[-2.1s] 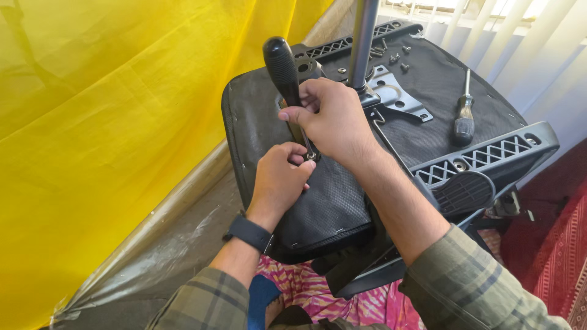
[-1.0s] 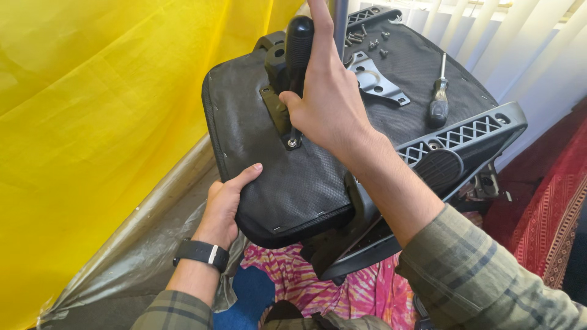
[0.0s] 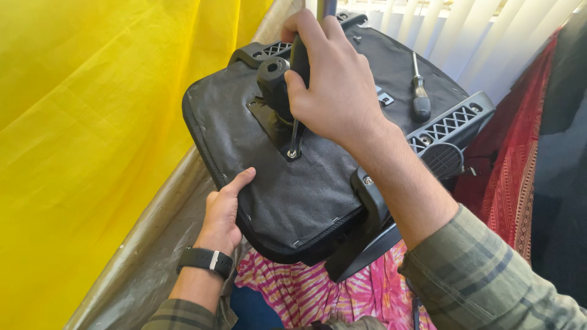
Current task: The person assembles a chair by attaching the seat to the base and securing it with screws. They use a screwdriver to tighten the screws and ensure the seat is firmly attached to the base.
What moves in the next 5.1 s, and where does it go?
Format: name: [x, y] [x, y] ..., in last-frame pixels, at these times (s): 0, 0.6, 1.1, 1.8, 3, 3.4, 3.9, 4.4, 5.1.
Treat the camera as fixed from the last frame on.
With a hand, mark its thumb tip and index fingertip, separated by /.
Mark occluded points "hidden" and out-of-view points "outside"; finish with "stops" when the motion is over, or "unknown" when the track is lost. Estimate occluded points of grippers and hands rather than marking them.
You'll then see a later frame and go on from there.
large black-handled flathead screwdriver: [299, 87] [287, 78] hidden hidden [285, 92] [280, 90] [293, 78] [290, 89] [289, 89]
black office chair seat with armrests and gas lift: [326, 139] [306, 133] [313, 132] [316, 137] stops
silver screw with washer: [292, 154] [276, 148] [277, 152] [278, 153] [286, 151] [284, 152] [281, 149] stops
right hand: [291, 75]/[291, 34] [270, 72]/[296, 22] [261, 79]/[273, 39] [254, 78]/[267, 48] [269, 72]/[287, 36] [262, 80]/[276, 39] [276, 66]/[288, 26] [279, 86]/[283, 42] [270, 75]/[285, 37]

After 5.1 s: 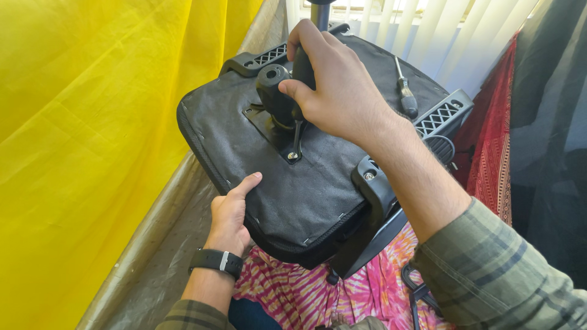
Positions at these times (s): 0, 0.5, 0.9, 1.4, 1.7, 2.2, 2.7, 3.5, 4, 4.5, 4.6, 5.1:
right hand: [282, 87]/[296, 52] [278, 88]/[294, 54] [281, 85]/[296, 52] [279, 84]/[294, 50] [275, 88]/[291, 54] [282, 82]/[290, 65] [267, 65]/[290, 49] [274, 77]/[302, 44] [274, 77]/[291, 56] [295, 91]/[280, 79] [301, 87]/[286, 74] [295, 84]/[289, 68]

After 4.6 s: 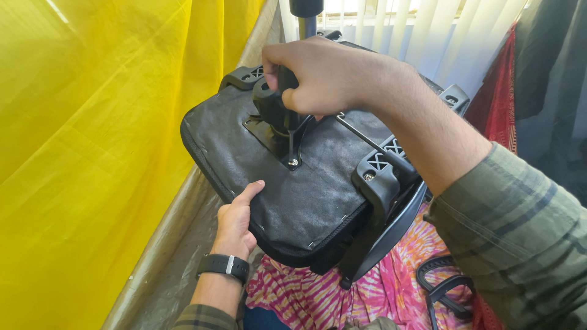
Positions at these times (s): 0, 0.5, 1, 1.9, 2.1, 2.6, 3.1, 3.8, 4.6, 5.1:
right hand: [296, 97]/[282, 85] [291, 93]/[285, 79] [285, 98]/[284, 73] [271, 88]/[267, 71] [268, 95]/[283, 79] [267, 99]/[268, 84] [275, 106]/[275, 82] [292, 111]/[282, 90] [290, 117]/[281, 93] [285, 113]/[285, 92]

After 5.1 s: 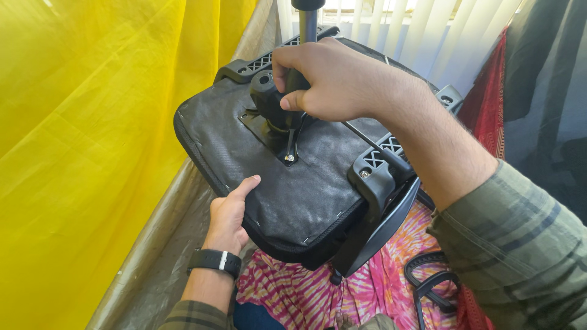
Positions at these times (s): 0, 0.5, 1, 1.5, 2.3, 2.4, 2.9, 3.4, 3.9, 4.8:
large black-handled flathead screwdriver: [294, 108] [291, 107] [288, 108] [297, 99] [302, 101] [307, 95] [297, 104] [298, 105] [296, 102] [290, 100]
right hand: [287, 108]/[287, 86] [283, 102]/[284, 85] [271, 107]/[276, 78] [286, 106]/[292, 73] [297, 99]/[301, 73] [299, 92]/[301, 65] [290, 103]/[287, 77] [295, 96]/[289, 80] [288, 89]/[277, 74] [277, 94]/[286, 67]

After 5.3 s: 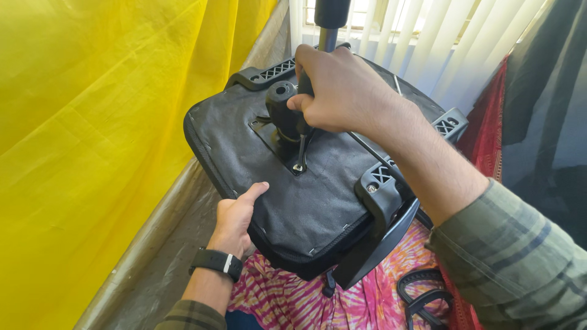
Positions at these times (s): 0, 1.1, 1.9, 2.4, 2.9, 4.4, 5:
large black-handled flathead screwdriver: [305, 114] [500, 153] [489, 167] [495, 156] [502, 156] [425, 108] [411, 83]
black office chair seat with armrests and gas lift: [322, 156] [293, 144] [306, 147] [293, 154] stops
silver screw with washer: [298, 168] [258, 144] stops
left hand: [265, 185]/[268, 191] [233, 166]/[221, 173] [334, 140]/[304, 123] [303, 151]/[301, 122] [298, 144]/[303, 125] [334, 70]/[329, 63] [346, 60]/[343, 62]
right hand: [290, 103]/[304, 79] [478, 90]/[483, 104] [415, 145]/[434, 136] [416, 152]/[432, 142] [418, 173]/[433, 158] [391, 106]/[399, 98] [395, 85]/[397, 81]

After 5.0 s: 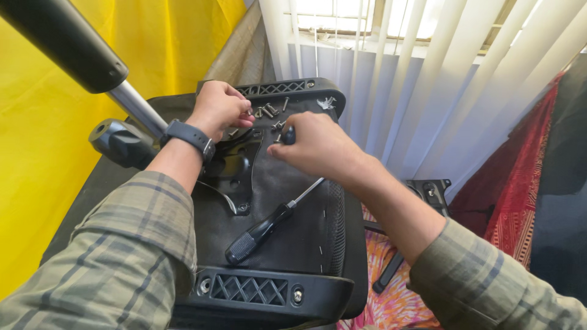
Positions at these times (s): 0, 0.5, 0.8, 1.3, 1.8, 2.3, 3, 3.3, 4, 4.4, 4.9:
large black-handled flathead screwdriver: [303, 144] [284, 142] [280, 146] [299, 168] [285, 189] [284, 193] [267, 193] [263, 193] [238, 179] [237, 184] [236, 188]
silver screw: [249, 113] [250, 144] [249, 150] [240, 148] [217, 187] [231, 193] [221, 206] [220, 206] [219, 204] [219, 204] hidden
left hand: [249, 101]/[246, 102] [249, 144]/[242, 140] [247, 144]/[238, 139] [237, 138]/[231, 127] [211, 177]/[211, 174] [209, 205]/[211, 198] [213, 214]/[215, 201] [214, 214]/[214, 200] [225, 208]/[216, 197] [227, 206]/[219, 198] [225, 208]/[223, 194]
right hand: [272, 151]/[289, 139] [254, 147]/[260, 143] [257, 159]/[253, 144] [240, 153]/[241, 142] [222, 183]/[223, 182] [233, 186]/[230, 187] [226, 197]/[226, 199] [227, 197]/[225, 198] [223, 196]/[220, 191] [219, 200]/[218, 193] [217, 203]/[219, 189]

